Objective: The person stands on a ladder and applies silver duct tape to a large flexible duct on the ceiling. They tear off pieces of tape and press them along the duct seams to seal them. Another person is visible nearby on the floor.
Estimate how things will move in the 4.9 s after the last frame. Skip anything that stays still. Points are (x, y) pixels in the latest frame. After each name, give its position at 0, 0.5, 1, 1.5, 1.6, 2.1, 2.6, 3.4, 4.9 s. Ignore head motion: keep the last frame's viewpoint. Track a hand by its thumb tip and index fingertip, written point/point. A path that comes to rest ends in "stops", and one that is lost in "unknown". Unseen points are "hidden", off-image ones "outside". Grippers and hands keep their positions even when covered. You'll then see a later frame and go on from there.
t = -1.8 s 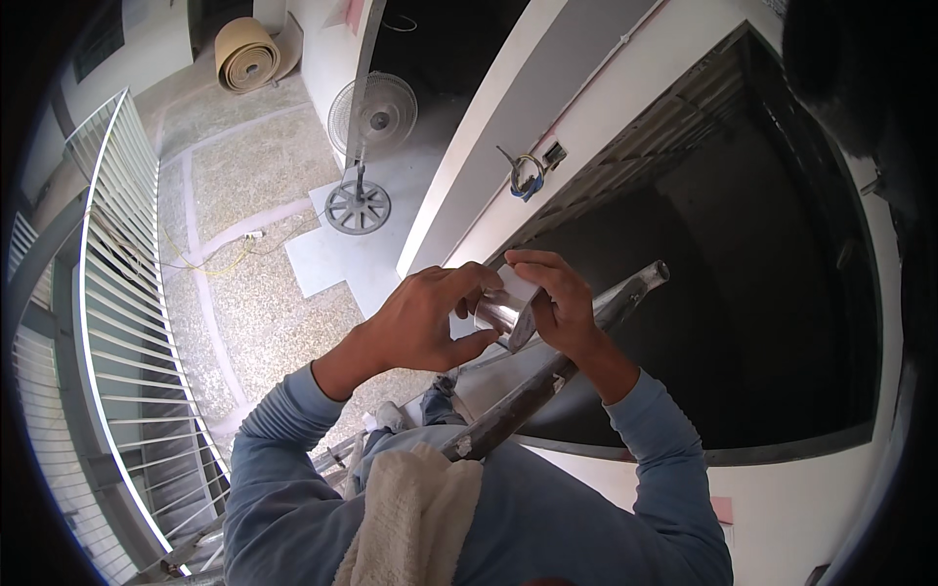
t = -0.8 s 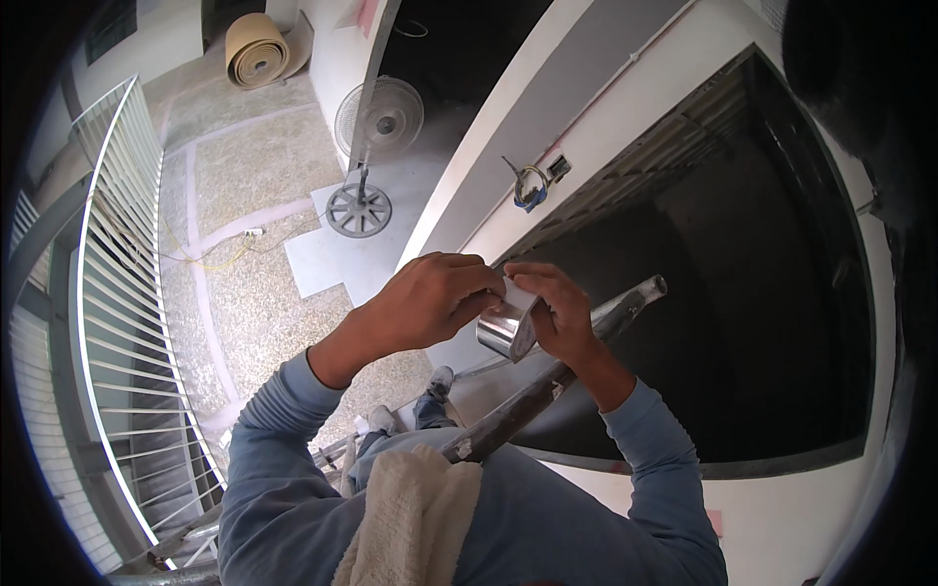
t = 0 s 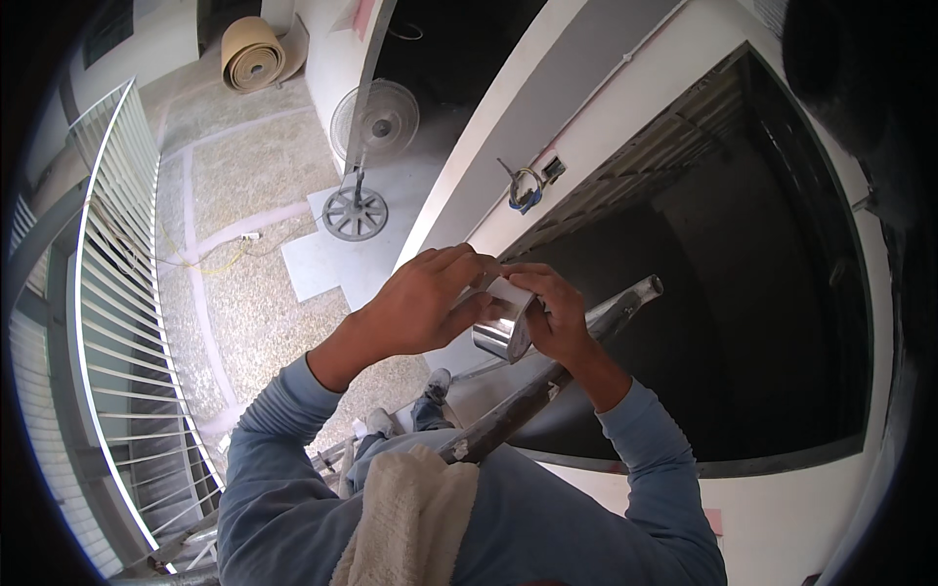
roll of silver foil tape: (504, 321) (502, 328) (505, 331) (507, 324) (509, 323) (505, 319) (512, 282) (522, 288) (518, 309)
left hand: (489, 306)/(493, 281) (489, 312)/(488, 300) (497, 324)/(485, 303) (476, 299)/(485, 276) (467, 269)/(474, 249) (493, 282)/(504, 274) (468, 262)/(484, 261) (518, 310)/(511, 299) (517, 299)/(515, 309)
right hand: (529, 296)/(512, 277) (528, 300)/(509, 284) (526, 303)/(509, 284) (529, 300)/(514, 280) (528, 300)/(513, 280) (514, 295)/(502, 272) (529, 291)/(514, 273) (552, 301)/(556, 269) (541, 284)/(539, 283)

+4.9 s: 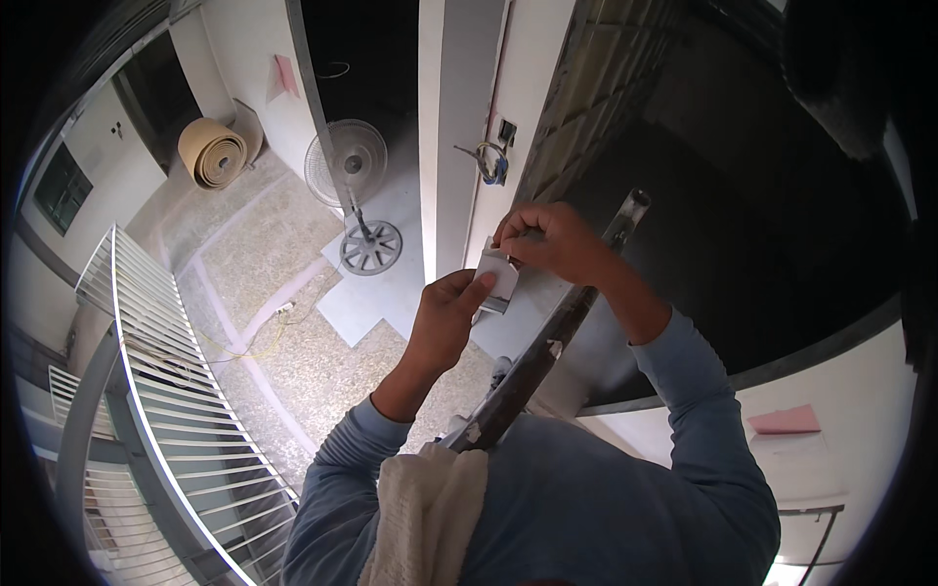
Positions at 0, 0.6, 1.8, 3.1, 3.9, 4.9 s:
roll of silver foil tape: (495, 278) (475, 247) (478, 257) (478, 270) (465, 277) (457, 255)
left hand: (487, 270)/(498, 279) (470, 255)/(480, 253) (475, 265)/(482, 267) (452, 285)/(473, 270) (417, 273)/(465, 251) (474, 286)/(409, 244)
right hand: (506, 246)/(505, 245) (501, 247)/(501, 235) (498, 256)/(496, 236) (504, 214)/(501, 222) (493, 215)/(487, 223) (490, 202)/(481, 212)

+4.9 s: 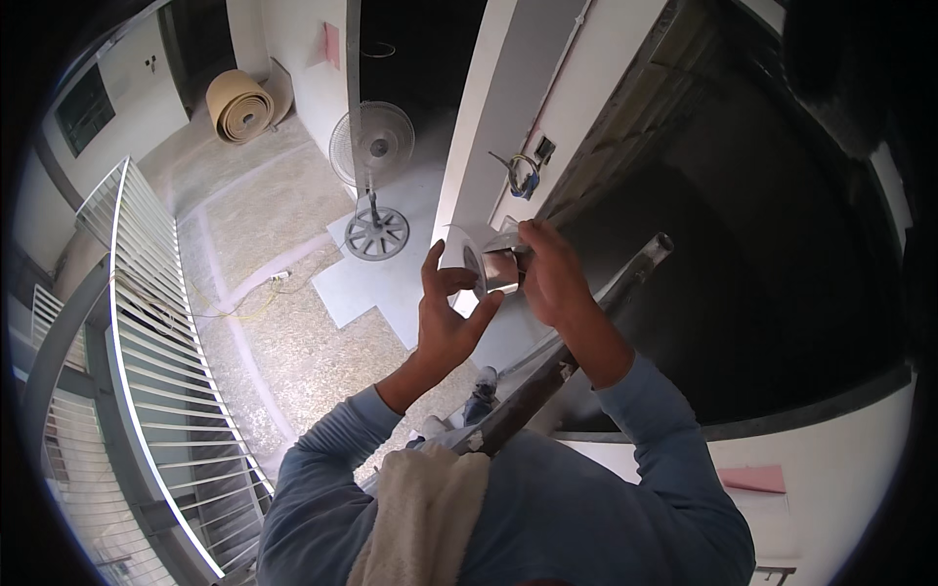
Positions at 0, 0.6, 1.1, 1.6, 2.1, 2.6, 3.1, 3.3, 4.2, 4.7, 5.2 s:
roll of silver foil tape: (484, 265) (486, 282) (494, 316) (494, 292) (507, 265) (531, 175) (521, 137) (536, 131) (524, 140) (523, 159) (527, 78)
left hand: (494, 300)/(438, 245) (491, 301)/(479, 256) (487, 315)/(495, 278) (454, 288)/(483, 248) (464, 262)/(502, 215) (501, 190)/(484, 125) (543, 204)/(467, 28) (553, 249)/(513, 26) (543, 227)/(529, 58) (539, 241)/(528, 82) (548, 157)/(526, 5)
right hand: (527, 221)/(516, 228) (517, 231)/(505, 243) (531, 226)/(530, 234) (514, 270)/(515, 236) (520, 232)/(521, 217) (559, 135)/(554, 118) (537, 95)/(534, 70) (525, 105)/(538, 67) (583, 73)/(551, 15) (575, 44)/(563, 37) (610, 15)/outside

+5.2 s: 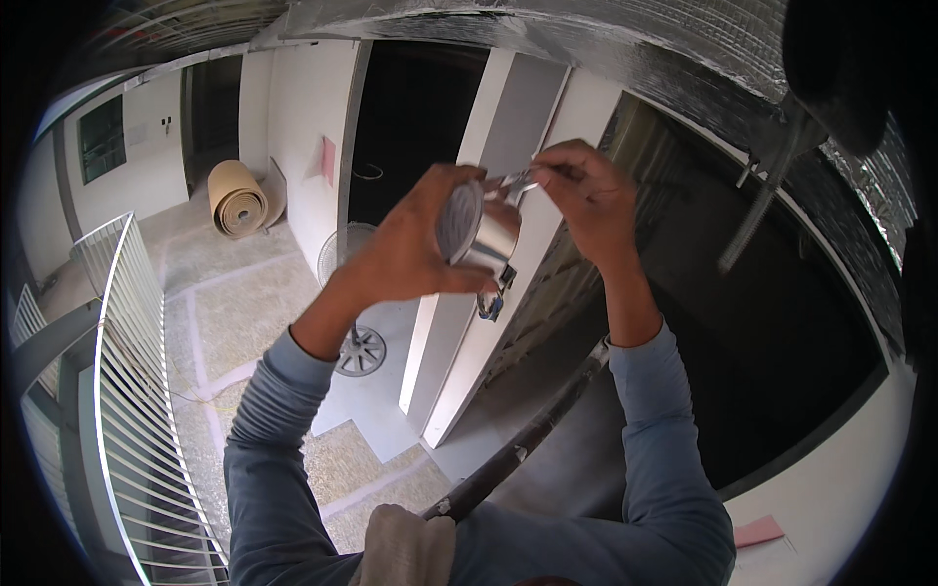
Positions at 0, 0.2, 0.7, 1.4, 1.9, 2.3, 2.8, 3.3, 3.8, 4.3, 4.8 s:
roll of silver foil tape: (478, 229) (501, 181) (472, 94) (464, 58) (477, 49) (477, 42) (481, 50) (480, 51) (478, 51) (476, 52) hidden
left hand: (491, 285)/(479, 173) (503, 237)/(504, 122) (481, 140)/(454, 38) (478, 73)/outside (492, 68)/outside (489, 64)/(421, 1) (490, 62)/(420, 1) (483, 61)/outside (482, 58)/outside (484, 60)/(422, 1) (490, 60)/(428, 2)
right hand: (537, 173)/(538, 160) (569, 138)/(574, 125) (575, 78)/(582, 61) (552, 41)/(558, 30) (552, 33)/(557, 24) (555, 28)/(560, 20) (571, 27)/(573, 21) (526, 34)/(516, 36) (520, 32)/(508, 38) (540, 29)/(532, 40) (554, 43)/(549, 48)

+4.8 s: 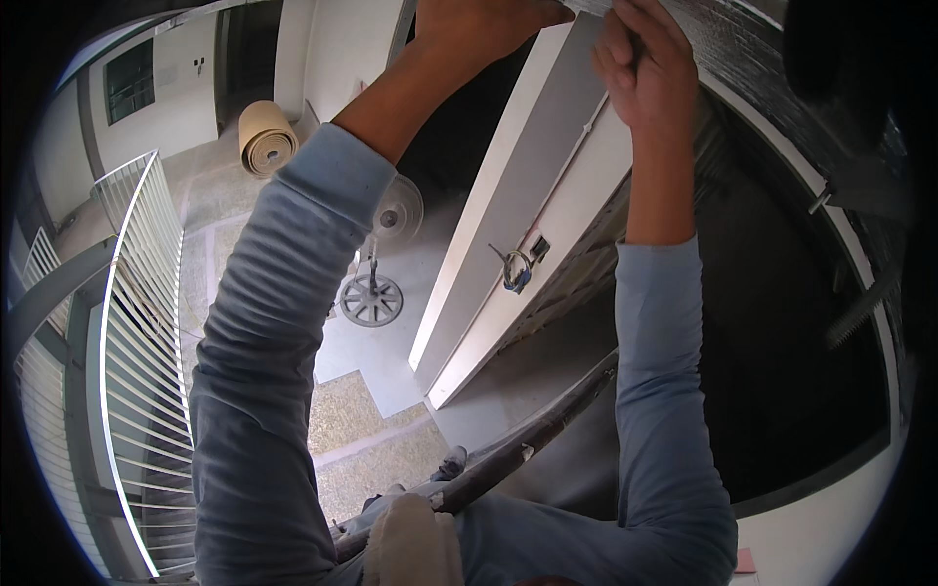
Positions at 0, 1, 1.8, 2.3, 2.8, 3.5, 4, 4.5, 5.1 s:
roll of silver foil tape: hidden hidden outside outside outside outside (429, 152) (394, 282) (440, 306)
left hand: (558, 8)/outside (538, 0)/outside outside outside outside outside (452, 177)/(405, 117) (418, 296)/(381, 251) (457, 328)/(425, 283)
right hand: (637, 3)/(630, 8) outside outside outside outside outside outside (527, 0)/outside (556, 1)/outside

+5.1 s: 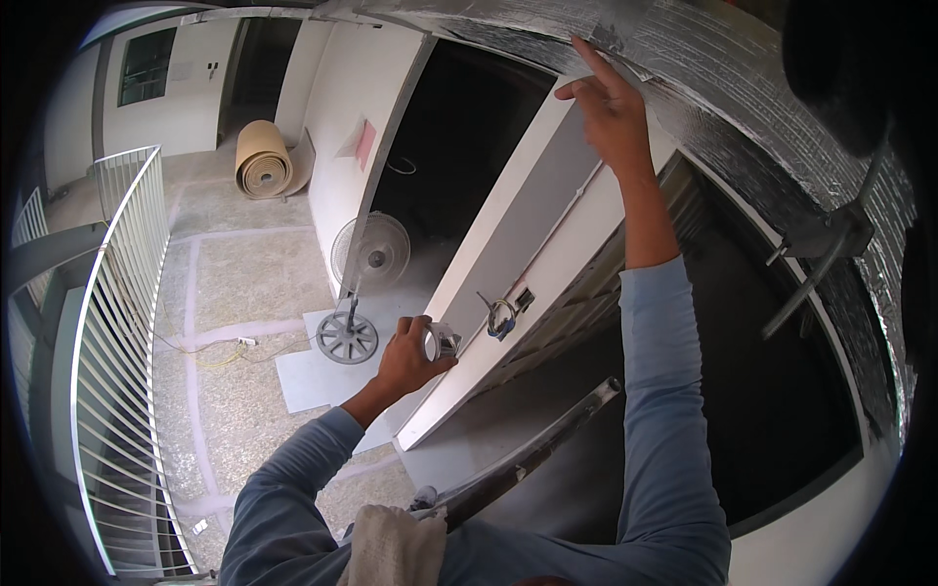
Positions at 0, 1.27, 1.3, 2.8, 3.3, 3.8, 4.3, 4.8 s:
roll of silver foil tape: (438, 343) (449, 374) (450, 369) (452, 384) (456, 394) (449, 399) (457, 409) (450, 411)
left hand: (452, 364)/(426, 320) (462, 395)/(438, 349) (462, 394)/(438, 348) (463, 406)/(443, 363) (463, 417)/(445, 374) (458, 422)/(440, 381) (465, 433)/(449, 392) (458, 435)/(442, 396)
right hand: (580, 88)/(575, 42) (594, 105)/(611, 57) (595, 107)/(613, 59) (587, 80)/(616, 31) (648, 75)/(637, 93) (594, 15)/(563, 57) (618, 19)/(598, 54) (664, 68)/(645, 106)

